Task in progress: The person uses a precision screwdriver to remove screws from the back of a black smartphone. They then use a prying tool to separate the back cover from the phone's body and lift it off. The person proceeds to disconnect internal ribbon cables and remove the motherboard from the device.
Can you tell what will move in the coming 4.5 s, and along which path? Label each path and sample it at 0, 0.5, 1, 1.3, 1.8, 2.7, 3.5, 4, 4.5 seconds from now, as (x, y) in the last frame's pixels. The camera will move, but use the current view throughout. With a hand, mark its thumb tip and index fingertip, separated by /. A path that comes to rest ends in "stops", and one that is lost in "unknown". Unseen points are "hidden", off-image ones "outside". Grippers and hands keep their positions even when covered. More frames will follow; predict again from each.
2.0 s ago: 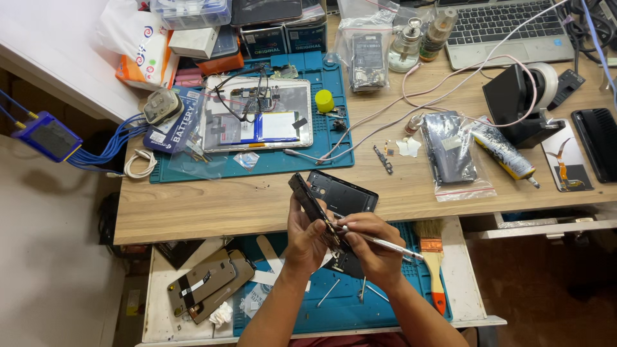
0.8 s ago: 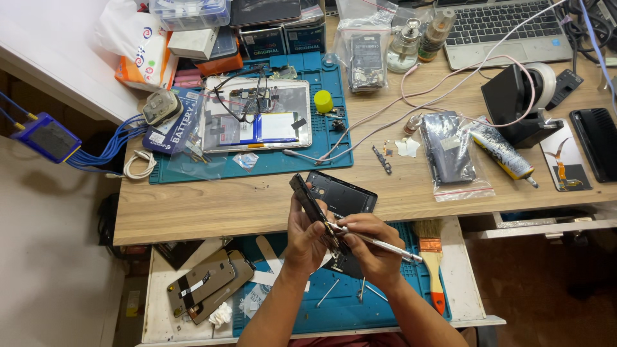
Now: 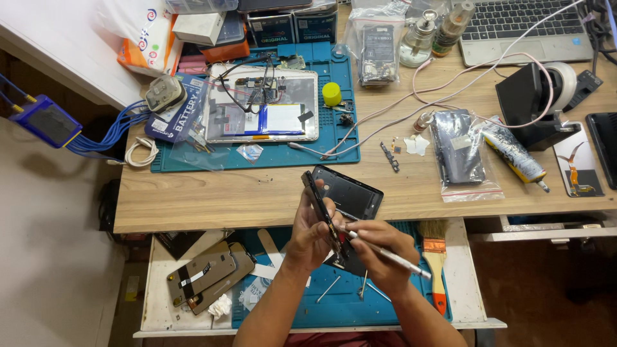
silver precision knife tool: (386, 254) (373, 269) (388, 233) (384, 222) (386, 222) (390, 224) stops
left hand: (327, 225)/(322, 182) (324, 224)/(320, 182) (326, 227)/(331, 184) (327, 227)/(332, 184) (332, 226)/(333, 183) (335, 224)/(334, 184) stops
right hand: (352, 243)/(359, 234) (344, 250)/(351, 246) (364, 234)/(365, 228) (368, 227)/(363, 223) (364, 225)/(361, 222) stops

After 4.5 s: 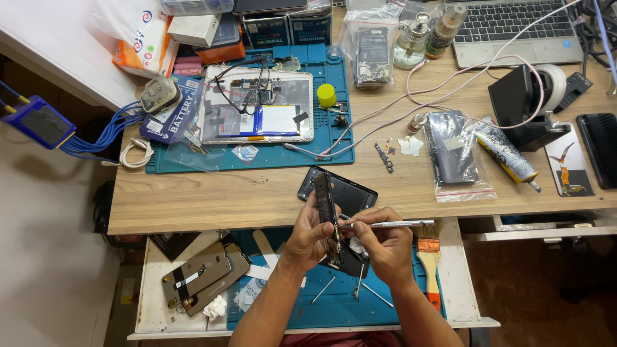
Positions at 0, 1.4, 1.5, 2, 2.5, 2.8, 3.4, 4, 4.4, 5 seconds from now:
silver precision knife tool: (387, 224) (387, 224) (387, 224) (387, 224) (388, 224) (388, 224) (388, 224) (388, 225) (411, 224) (387, 233)
left hand: (333, 225)/(328, 184) (334, 225)/(329, 184) (334, 225)/(329, 184) (334, 225)/(329, 184) (334, 225)/(330, 186) (334, 225)/(329, 186) (334, 225)/(328, 185) (334, 226)/(329, 185) (333, 223)/(323, 184) (329, 236)/(319, 230)
right hand: (356, 224)/(358, 223) (356, 223)/(358, 222) (356, 223)/(358, 222) (356, 223)/(358, 222) (356, 224)/(358, 223) (356, 223)/(358, 222) (356, 224)/(359, 223) (357, 223)/(359, 223) (388, 216)/(387, 212) (356, 237)/(363, 219)

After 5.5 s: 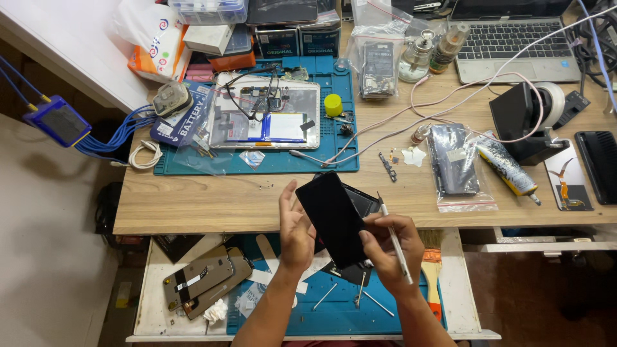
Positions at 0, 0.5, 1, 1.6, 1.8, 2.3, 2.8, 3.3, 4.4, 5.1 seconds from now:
black smartphone body: (335, 220) (321, 224) (339, 241) (337, 239) (336, 240) (339, 243) (339, 243) (317, 227) (298, 215) (288, 211)
silver precision knife tool: (394, 238) (359, 257) (380, 233) (380, 232) (378, 231) (378, 231) (377, 230) (404, 176) (383, 187) (383, 187)
left hand: (309, 216)/(295, 182) (300, 204)/(306, 194) (327, 211)/(329, 197) (330, 215)/(328, 199) (330, 215)/(328, 200) (330, 213)/(336, 205) (330, 212)/(336, 205) (303, 201)/(307, 201) (279, 195)/(285, 199) (268, 195)/(271, 198)
right hand: (363, 237)/(377, 226) (331, 247)/(343, 241) (354, 231)/(361, 221) (352, 233)/(361, 222) (353, 233)/(360, 222) (352, 232)/(359, 220) (352, 230)/(358, 220) (387, 197)/(401, 207) (377, 290)/(380, 291) (326, 292)/(326, 296)

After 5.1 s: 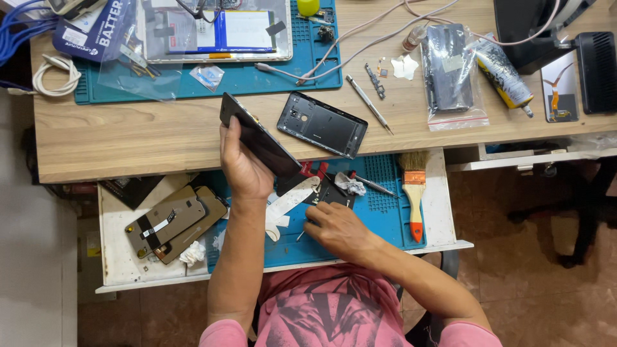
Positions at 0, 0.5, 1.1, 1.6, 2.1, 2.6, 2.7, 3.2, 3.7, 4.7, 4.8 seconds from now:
black smartphone body: (259, 138) (259, 139) (251, 139) (205, 138) (189, 142) (208, 140) (209, 139) (216, 140) (240, 139) (234, 139) (234, 137)
white cotton swab: (303, 232) hidden hidden (295, 237) (332, 218) (359, 192) (358, 190) (327, 192) stops
white cotton swab: (363, 228) (363, 228) (363, 228) (363, 228) (363, 228) (363, 228) (363, 228) (361, 229) (449, 141) outside outside
left hand: (231, 119)/(237, 122) (231, 120)/(237, 121) (222, 120)/(230, 123) (173, 125)/(186, 118) (156, 130)/(169, 121) (178, 125)/(190, 118) (179, 124)/(191, 117) (189, 125)/(201, 117) (210, 122)/(221, 121) (201, 119)/(214, 113) (202, 119)/(214, 113)
right hand: (310, 223)/(310, 227) (303, 227)/(307, 231) (302, 231)/(302, 234) (310, 226)/(304, 229) (329, 219)/(314, 208) (360, 197)/(360, 176) (358, 195)/(358, 175) (363, 231)/(366, 224) (435, 143)/(434, 135) outside outside

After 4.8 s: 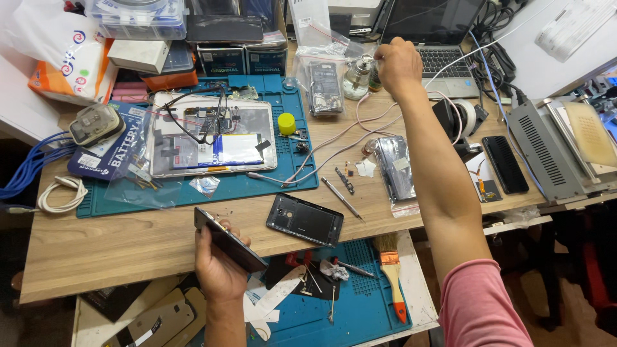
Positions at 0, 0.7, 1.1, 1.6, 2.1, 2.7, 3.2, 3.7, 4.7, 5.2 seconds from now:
black smartphone body: (231, 241) (232, 242) (234, 244) (258, 248) (293, 256) (270, 242) (290, 259) (300, 267) (288, 243) (294, 244)
white cotton swab: (372, 60) (370, 58) (364, 93) (354, 155) (337, 254) (337, 242) (339, 252) (351, 266) (341, 240) (329, 249)
left hand: (204, 227)/(215, 221) (205, 228)/(215, 223) (208, 228)/(220, 222) (236, 229)/(238, 219) (276, 232)/(278, 217) (275, 249)/(256, 252) (292, 264)/(273, 264) (292, 272)/(305, 232) (286, 247)/(284, 215) (291, 246)/(295, 221)
right hand: (380, 58)/(377, 58) (393, 62)/(381, 61) (396, 64)/(386, 64) (356, 194)/(354, 186) (333, 259)/(331, 251) (337, 251)/(336, 238) (346, 249)/(330, 252) (353, 258)/(336, 271) (335, 243)/(331, 235) (321, 251)/(324, 246)

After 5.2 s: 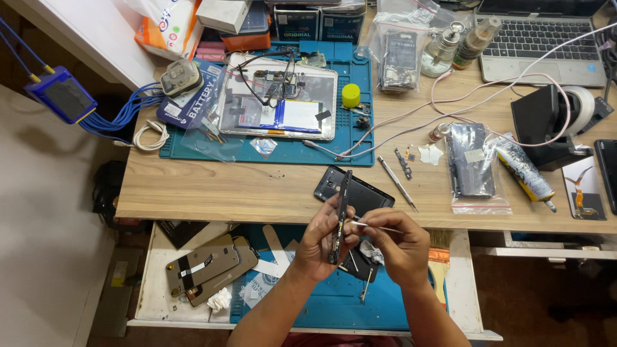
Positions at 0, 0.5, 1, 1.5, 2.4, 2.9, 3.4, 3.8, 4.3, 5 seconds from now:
right hand: (366, 228)/(370, 224) (363, 231)/(363, 231) stops

